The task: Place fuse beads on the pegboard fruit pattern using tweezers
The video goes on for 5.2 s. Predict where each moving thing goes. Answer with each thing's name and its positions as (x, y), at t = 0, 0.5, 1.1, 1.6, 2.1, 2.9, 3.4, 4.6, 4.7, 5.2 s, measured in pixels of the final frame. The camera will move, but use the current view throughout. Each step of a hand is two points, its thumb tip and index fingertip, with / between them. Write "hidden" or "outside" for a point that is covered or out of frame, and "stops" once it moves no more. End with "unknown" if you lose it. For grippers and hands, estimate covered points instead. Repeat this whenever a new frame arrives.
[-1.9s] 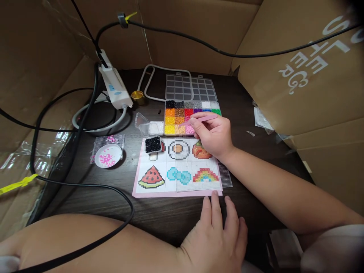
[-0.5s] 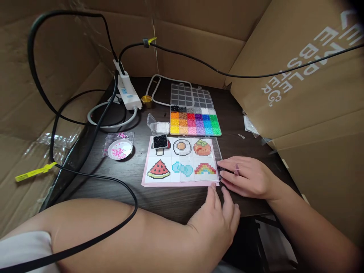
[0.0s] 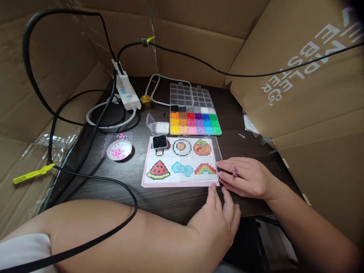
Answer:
pink tweezers: (235, 172) (242, 163) (237, 124) (238, 125) (238, 126) (243, 124) (241, 125) (225, 144) (225, 144) (230, 145)
clear square pegboard: (199, 159) (200, 159) (203, 159) (203, 159) (203, 160) (201, 159) (200, 159) (191, 160) (191, 160) (200, 160)
left hand: (234, 229)/(240, 207) (234, 229)/(238, 207) (235, 224)/(238, 199) (233, 224)/(237, 197) (233, 220)/(236, 195) (224, 197)/(225, 173) (228, 199)/(227, 174) (179, 204)/(159, 172) (179, 203)/(159, 172) unknown
right hand: (224, 181)/(220, 177) (228, 178)/(222, 173) (221, 134)/(221, 123) (222, 136)/(219, 127) (222, 137)/(218, 129) (224, 136)/(222, 127) (224, 136)/(221, 127) (208, 172)/(207, 143) (209, 172)/(208, 143) (216, 172)/(213, 142)

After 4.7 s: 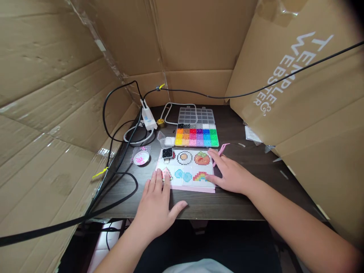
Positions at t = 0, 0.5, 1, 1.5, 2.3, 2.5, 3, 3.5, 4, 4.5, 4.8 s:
pink tweezers: (220, 152) (225, 152) (234, 151) (231, 150) (227, 151) (226, 151) (224, 151) (233, 144) (231, 143) stops
clear square pegboard: (197, 168) (204, 168) (216, 167) (211, 167) (207, 165) (207, 166) (205, 165) (204, 163) (204, 164) stops
right hand: (207, 176)/(206, 152) (213, 176)/(212, 151) (224, 177)/(220, 150) (217, 175)/(217, 149) (214, 175)/(213, 150) (213, 176)/(213, 149) (209, 174)/(210, 149) (216, 162)/(220, 139) (218, 157)/(219, 139) stops

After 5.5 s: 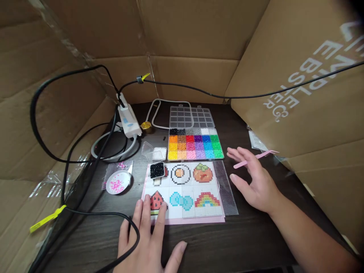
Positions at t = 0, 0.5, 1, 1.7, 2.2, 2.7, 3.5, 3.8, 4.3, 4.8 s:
pink tweezers: (254, 159) (259, 159) (262, 161) (245, 150) (196, 134) (204, 135) (187, 143) stops
left hand: (173, 237)/(165, 204) (188, 259)/(199, 251) outside/(262, 258) (243, 261)/(246, 227) (241, 259)/(241, 223) outside/(257, 259) (241, 265)/(247, 248) (239, 264)/(244, 249) (239, 264)/(245, 249) (239, 267)/(242, 250)
right hand: (231, 176)/(237, 149) (268, 165)/(259, 147) (261, 158)/(250, 152) (239, 146)/(234, 144) (188, 133)/(187, 134) (196, 133)/(197, 132) (178, 143)/(181, 143) stops

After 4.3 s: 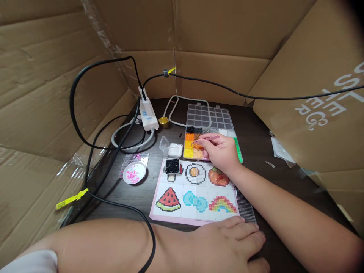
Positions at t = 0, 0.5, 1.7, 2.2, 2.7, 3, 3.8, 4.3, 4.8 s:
pink tweezers: (206, 140) (207, 140) (207, 140) (224, 137) (266, 180) (257, 179) (248, 178) (246, 180) (244, 180)
right hand: (197, 140)/(199, 141) (197, 140)/(198, 142) (197, 139)/(198, 141) (213, 135)/(212, 137) (259, 177)/(257, 176) (248, 176)/(247, 176) (241, 174)/(239, 175) (237, 178)/(235, 178) (236, 178)/(235, 178)

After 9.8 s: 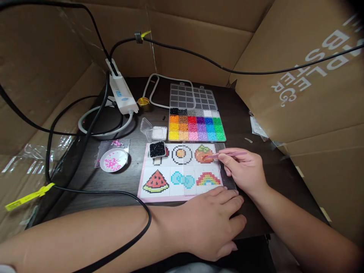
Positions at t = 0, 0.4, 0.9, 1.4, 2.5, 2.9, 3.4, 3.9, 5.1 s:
pink tweezers: (226, 155) (226, 155) (226, 155) (226, 154) (240, 101) (192, 119) (188, 122) (188, 121) (208, 114)
left hand: (241, 250)/(240, 222) (240, 250)/(239, 222) (240, 249)/(240, 221) (241, 250)/(240, 221) (238, 254)/(238, 219) (238, 244)/(238, 219) (236, 230)/(238, 221) (236, 231)/(238, 222) (240, 250)/(239, 220)
right hand: (219, 153)/(217, 154) (219, 153)/(217, 154) (219, 153)/(217, 154) (219, 153)/(218, 154) (231, 98)/(227, 103) (182, 120)/(181, 120) (179, 121)/(179, 122) (178, 121)/(179, 121) (199, 111)/(199, 113)

